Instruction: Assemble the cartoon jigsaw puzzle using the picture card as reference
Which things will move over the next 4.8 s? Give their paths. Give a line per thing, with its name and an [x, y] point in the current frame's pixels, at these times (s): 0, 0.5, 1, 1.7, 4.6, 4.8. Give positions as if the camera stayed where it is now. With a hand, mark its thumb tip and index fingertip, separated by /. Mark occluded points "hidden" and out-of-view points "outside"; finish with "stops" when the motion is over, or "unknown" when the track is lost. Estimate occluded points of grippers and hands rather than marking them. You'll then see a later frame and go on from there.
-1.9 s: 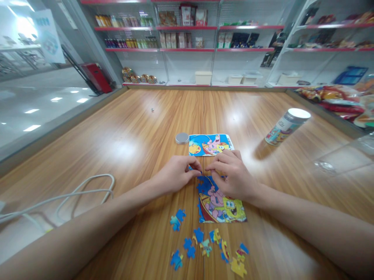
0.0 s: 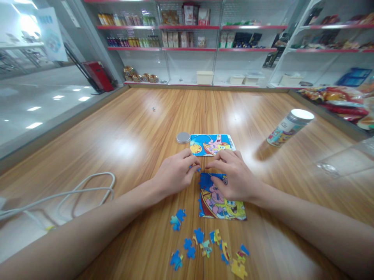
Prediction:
blue puzzle piece with thin line: [199, 170] [194, 175] stops
left hand: [198, 167]/[198, 167] [192, 170]/[192, 172] [192, 177]/[192, 173] [193, 175]/[192, 172] [195, 167]/[191, 170] [195, 167]/[191, 171]
right hand: [214, 178]/[207, 169] [208, 182]/[204, 181] stops

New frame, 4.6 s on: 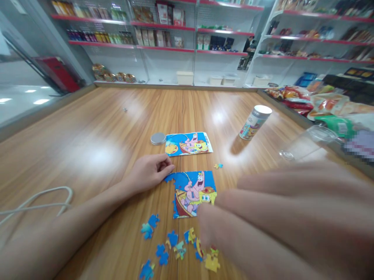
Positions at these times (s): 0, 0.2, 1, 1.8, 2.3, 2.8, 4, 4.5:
star-like plain blue puzzle piece: hidden hidden [155, 180] [159, 178] [158, 177] [149, 176] hidden hidden
blue edge puzzle piece: [154, 221] [154, 221] [154, 221] [154, 221] [154, 221] [154, 221] [164, 176] [166, 178]
yellow and light blue puzzle piece: [219, 166] [219, 166] [212, 164] [212, 161] [204, 157] [203, 159] hidden hidden
left hand: [173, 169]/[168, 172] [172, 169]/[169, 173] [150, 183]/[151, 176] [156, 182]/[160, 179] [154, 181]/[158, 180] [145, 180]/[148, 177] [160, 179]/[161, 176] [164, 174]/[165, 173]

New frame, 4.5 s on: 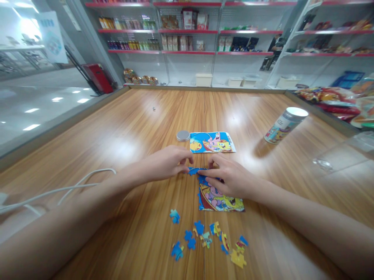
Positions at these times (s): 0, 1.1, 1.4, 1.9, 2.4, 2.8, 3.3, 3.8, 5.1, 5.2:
star-like plain blue puzzle piece: hidden [178, 175] [190, 181] [194, 176] [194, 176] [193, 175] [193, 173] [194, 174] [185, 187] [185, 187]
left hand: [189, 167]/[189, 166] [175, 180]/[174, 174] [189, 185]/[188, 180] [194, 181]/[192, 172] [197, 173]/[191, 172] [192, 178]/[193, 176] [198, 179]/[191, 174] [197, 181]/[195, 175] [182, 187]/[183, 178] [181, 189]/[183, 181]
right hand: [208, 179]/[199, 175] [211, 172]/[208, 173] stops

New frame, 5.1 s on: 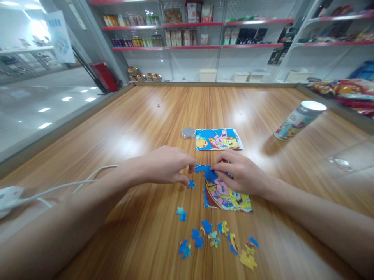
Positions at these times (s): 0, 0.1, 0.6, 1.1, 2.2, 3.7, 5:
star-like plain blue puzzle piece: [192, 184] [191, 185] [187, 193] hidden [172, 192] stops
blue and turquoise puzzle piece: [182, 213] [182, 213] [182, 213] [190, 209] hidden [188, 179] [192, 170]
left hand: [188, 184]/[189, 175] [187, 187]/[190, 178] [180, 196]/[184, 190] [184, 203]/[191, 211] [188, 188]/[183, 175] [182, 181]/[187, 178] [190, 175]/[195, 166]

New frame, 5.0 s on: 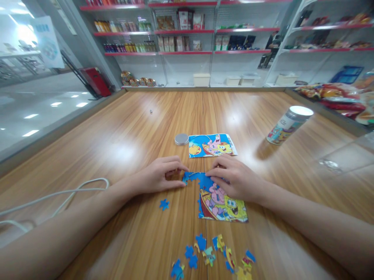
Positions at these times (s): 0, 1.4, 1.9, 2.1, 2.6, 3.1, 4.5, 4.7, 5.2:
left hand: [184, 185]/[188, 174] [187, 182]/[192, 174] [185, 187]/[189, 181] [184, 188]/[186, 180] [185, 187]/[186, 179] [186, 180]/[189, 175] [183, 180]/[192, 177] [188, 182]/[195, 173] [187, 180]/[196, 174]
right hand: [213, 178]/[207, 177] [205, 200]/[193, 177] [205, 201]/[193, 178] [205, 201]/[193, 179] [205, 201]/[194, 178] [205, 201]/[193, 177] [215, 181]/[211, 182] [212, 190]/[206, 191] [211, 277]/[215, 245]

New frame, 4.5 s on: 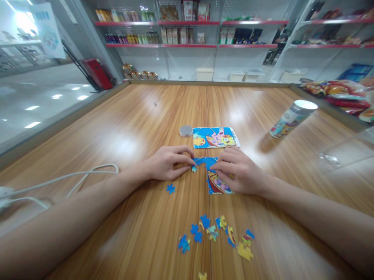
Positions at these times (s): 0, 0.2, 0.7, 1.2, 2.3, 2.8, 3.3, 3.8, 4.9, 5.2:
star-like plain blue puzzle piece: [171, 188] [171, 188] [171, 188] [171, 188] [171, 188] [171, 188] [171, 188] [171, 188] [193, 188] [198, 188]
pale green patterned puzzle piece: [212, 233] [212, 233] [212, 233] [214, 231] [200, 198] [198, 177] [194, 172] stops
right hand: [218, 170]/[214, 171] [215, 178]/[210, 179] [213, 251]/[217, 225] [217, 251]/[222, 227] [201, 199]/[209, 197] [198, 179]/[201, 179] [196, 173]/[197, 173] [195, 171]/[198, 174] [195, 191]/[199, 188] [200, 188]/[203, 186]

